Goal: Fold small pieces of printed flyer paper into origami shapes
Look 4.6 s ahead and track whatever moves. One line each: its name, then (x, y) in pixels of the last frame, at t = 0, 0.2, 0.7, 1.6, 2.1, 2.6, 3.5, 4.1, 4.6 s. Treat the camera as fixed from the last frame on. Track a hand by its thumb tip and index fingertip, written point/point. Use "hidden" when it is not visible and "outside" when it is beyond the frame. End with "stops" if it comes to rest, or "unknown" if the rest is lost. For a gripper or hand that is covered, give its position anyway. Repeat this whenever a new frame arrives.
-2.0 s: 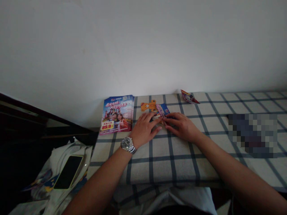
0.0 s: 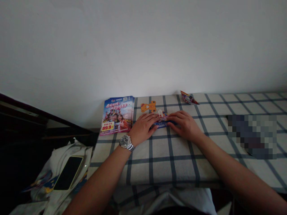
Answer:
partly folded printed flyer: (161, 119) (161, 120) (161, 120) (162, 121) (162, 121) (162, 121) (165, 125) stops
left hand: (158, 126)/(162, 119) (158, 127)/(162, 120) (159, 129)/(163, 121) (158, 128)/(164, 121) (158, 126)/(163, 120) (158, 126)/(163, 120) (161, 129)/(165, 127) (164, 131)/(164, 126) (164, 134)/(167, 128)

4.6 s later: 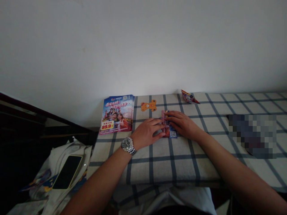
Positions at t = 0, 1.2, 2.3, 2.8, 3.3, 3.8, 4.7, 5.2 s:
left hand: (164, 134)/(167, 128) (162, 128)/(167, 124) stops
right hand: (171, 124)/(164, 121) (171, 124)/(165, 120) (171, 124)/(166, 122) (170, 125)/(167, 124) (170, 125)/(168, 126) (169, 125)/(168, 125) (169, 136)/(168, 124) (169, 135)/(167, 124)

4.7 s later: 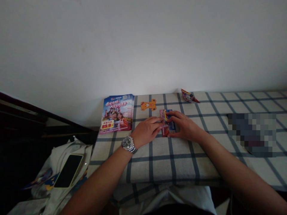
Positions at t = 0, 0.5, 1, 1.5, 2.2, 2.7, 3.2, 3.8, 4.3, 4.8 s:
right hand: (169, 135)/(168, 124) (169, 135)/(167, 124) (169, 125)/(169, 124) (169, 125)/(169, 124) (169, 135)/(167, 123) (170, 136)/(167, 123) (170, 131)/(167, 124) (170, 124)/(166, 123) (169, 122)/(166, 122) (170, 121)/(167, 119)

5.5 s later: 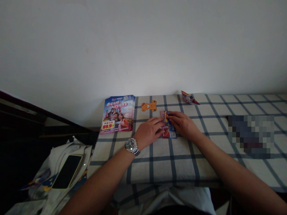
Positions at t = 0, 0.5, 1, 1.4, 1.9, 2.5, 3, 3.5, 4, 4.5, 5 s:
right hand: (171, 121)/(166, 118) (171, 120)/(165, 116) (171, 120)/(165, 114) (171, 119)/(165, 114) (171, 119)/(165, 113) (168, 121)/(165, 112) (168, 121)/(165, 112) (168, 121)/(169, 120) (169, 125)/(168, 121) (169, 131)/(168, 122) (169, 129)/(168, 121)

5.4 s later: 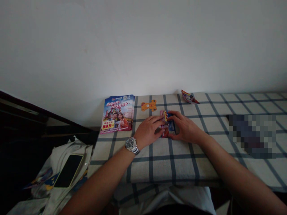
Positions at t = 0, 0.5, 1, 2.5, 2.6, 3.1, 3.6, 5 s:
partly folded printed flyer: (166, 124) (167, 124) (167, 124) (164, 121) (164, 120) stops
left hand: (164, 130)/(166, 124) (165, 130)/(166, 123) (165, 131)/(167, 123) (162, 127)/(166, 122) (163, 128)/(165, 122) (161, 127)/(162, 119) (161, 127)/(162, 119) (162, 127)/(164, 118)
right hand: (169, 134)/(167, 121) (168, 133)/(167, 121) (171, 123)/(167, 123) (170, 122)/(166, 118) (170, 122)/(166, 118) (169, 124)/(165, 119) (169, 124)/(166, 118) (176, 115)/(170, 114)

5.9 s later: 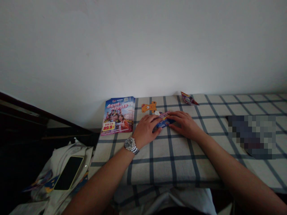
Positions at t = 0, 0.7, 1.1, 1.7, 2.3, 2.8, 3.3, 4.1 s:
left hand: (162, 128)/(164, 119) (162, 130)/(163, 120) (156, 123)/(156, 121) (154, 119)/(154, 116) (154, 119)/(154, 113) (165, 136)/(168, 128) stops
right hand: (170, 125)/(167, 118) (174, 120)/(169, 119) (175, 120)/(171, 116) (177, 116)/(176, 115) (174, 118)/(174, 117) (174, 118)/(173, 117) (171, 123)/(168, 120) (170, 123)/(168, 121)

